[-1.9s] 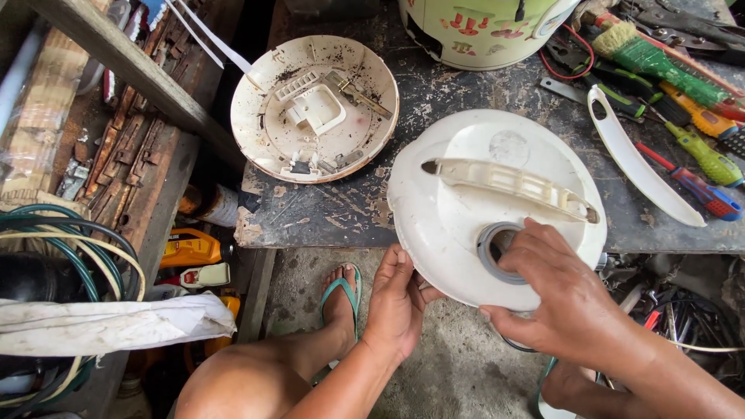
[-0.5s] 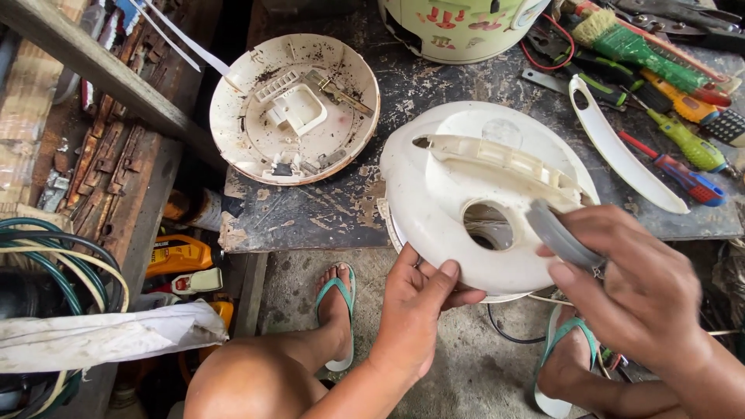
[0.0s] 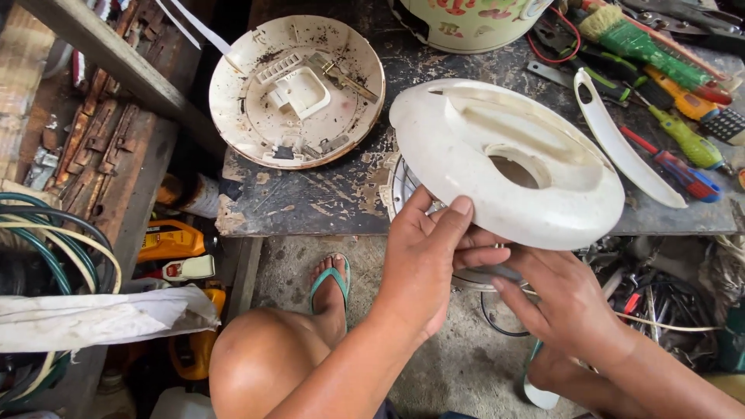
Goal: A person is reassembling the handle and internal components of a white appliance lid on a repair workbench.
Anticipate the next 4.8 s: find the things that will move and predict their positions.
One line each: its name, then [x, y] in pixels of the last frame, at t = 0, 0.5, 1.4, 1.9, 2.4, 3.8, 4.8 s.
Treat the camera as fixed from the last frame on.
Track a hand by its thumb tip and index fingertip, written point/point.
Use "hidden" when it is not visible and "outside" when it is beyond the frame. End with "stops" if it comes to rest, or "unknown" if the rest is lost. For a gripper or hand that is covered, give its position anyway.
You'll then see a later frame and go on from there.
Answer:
metal inner lid plate with white rim: [471, 227] [472, 240] [472, 249] [472, 236] [473, 238] [473, 243] [468, 244]
left hand: [470, 201]/[469, 182] [455, 218]/[456, 196] [451, 289]/[402, 247] [454, 265]/[449, 246] [459, 262]/[457, 246] [467, 267]/[456, 247] [462, 264]/[444, 239]
right hand: [498, 280]/[496, 265] [497, 268]/[480, 249] [492, 276]/[488, 263] [514, 264]/[516, 261] [515, 269]/[520, 272] [509, 273]/[501, 248] [486, 276]/[469, 241]

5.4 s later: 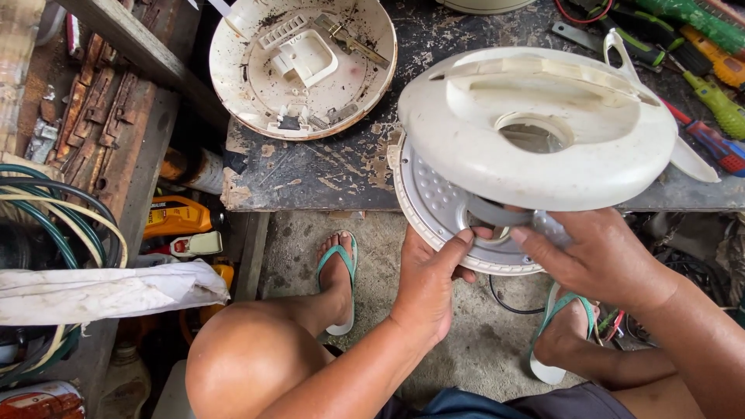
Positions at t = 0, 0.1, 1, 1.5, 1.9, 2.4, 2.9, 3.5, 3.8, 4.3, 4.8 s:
white plastic lid cover with handle: [538, 128] [543, 123] [529, 123] [529, 122] [531, 122] [525, 124] [511, 135] stops
grey rubber gasket ring: [498, 212] [498, 214] [500, 231] [495, 228] [495, 226] [493, 227] [492, 238] [489, 240] stops
metal inner lid plate with white rim: [484, 203] [484, 198] [488, 208] [488, 208] [487, 207] [486, 215] [492, 236] [489, 238] [488, 239] [493, 238] [494, 241]
left hand: [470, 233]/[457, 213] [470, 235]/[457, 213] [463, 240]/[454, 211] [466, 242]/[453, 214] [468, 241]/[453, 207] [455, 238]/[451, 216] [438, 235]/[445, 219] [437, 237]/[444, 221] [438, 241]/[441, 218] [439, 251]/[444, 237] [442, 250]/[451, 248]
right hand: [517, 235]/[512, 210] [532, 219]/[523, 181] [514, 214]/[518, 229] [517, 208]/[542, 241] [521, 211]/[552, 242] [526, 226]/[536, 234] [559, 257]/[570, 274] [510, 198]/[512, 149] [527, 159]/[540, 108] [495, 154]/[509, 90] [514, 122]/[502, 87]

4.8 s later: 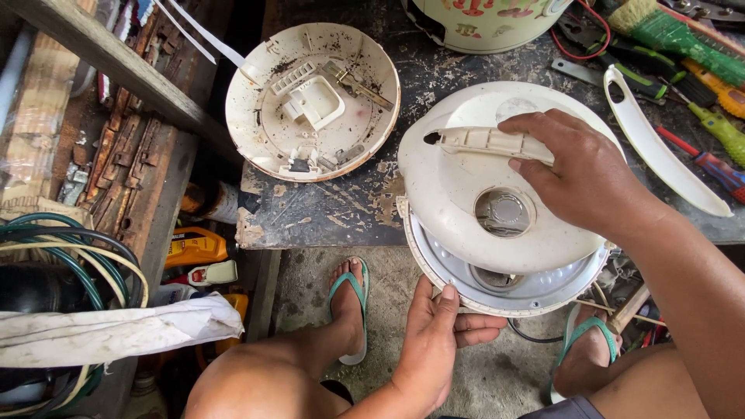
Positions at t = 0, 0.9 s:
white plastic lid cover with handle: [510, 177] [520, 192]
metal inner lid plate with white rim: [503, 276] [518, 236]
left hand: [450, 285]/[460, 282] [443, 273]/[451, 266]
right hand: [517, 161]/[503, 127] [537, 185]/[525, 146]

